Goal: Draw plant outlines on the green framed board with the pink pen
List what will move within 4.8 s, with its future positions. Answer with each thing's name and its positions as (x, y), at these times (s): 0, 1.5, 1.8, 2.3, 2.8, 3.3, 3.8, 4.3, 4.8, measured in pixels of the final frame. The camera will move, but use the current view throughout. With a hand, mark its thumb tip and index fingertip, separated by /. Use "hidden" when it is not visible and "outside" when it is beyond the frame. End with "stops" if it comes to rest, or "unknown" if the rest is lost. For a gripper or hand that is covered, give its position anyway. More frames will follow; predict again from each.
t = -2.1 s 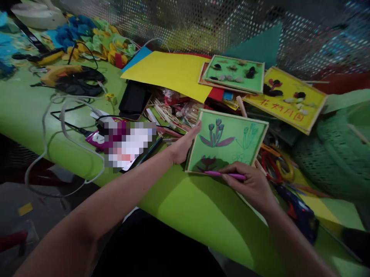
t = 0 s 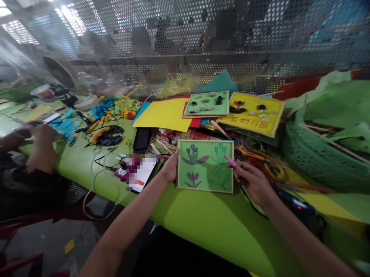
green framed board with flower drawings: (205, 165) (211, 181) (209, 184) (209, 188) (208, 188) (201, 198) (198, 203) (202, 208) (202, 208)
pink pen: (232, 162) (233, 186) (246, 178) (252, 175) (252, 176) (260, 176) (256, 177) (238, 183) (237, 184)
left hand: (181, 149)/(194, 151) (183, 157)/(193, 162) (189, 156)/(198, 160) (190, 159)/(197, 160) (193, 159)/(198, 163) (193, 168)/(194, 160) (207, 213)/(212, 190) (234, 245)/(235, 218) (239, 248)/(242, 226)
right hand: (235, 168)/(232, 167) (232, 190)/(230, 186) (243, 180)/(239, 176) (249, 177)/(245, 170) (249, 178)/(244, 171) (258, 180)/(264, 176) (253, 178)/(253, 173) (235, 179)/(235, 179) (229, 182)/(232, 182)

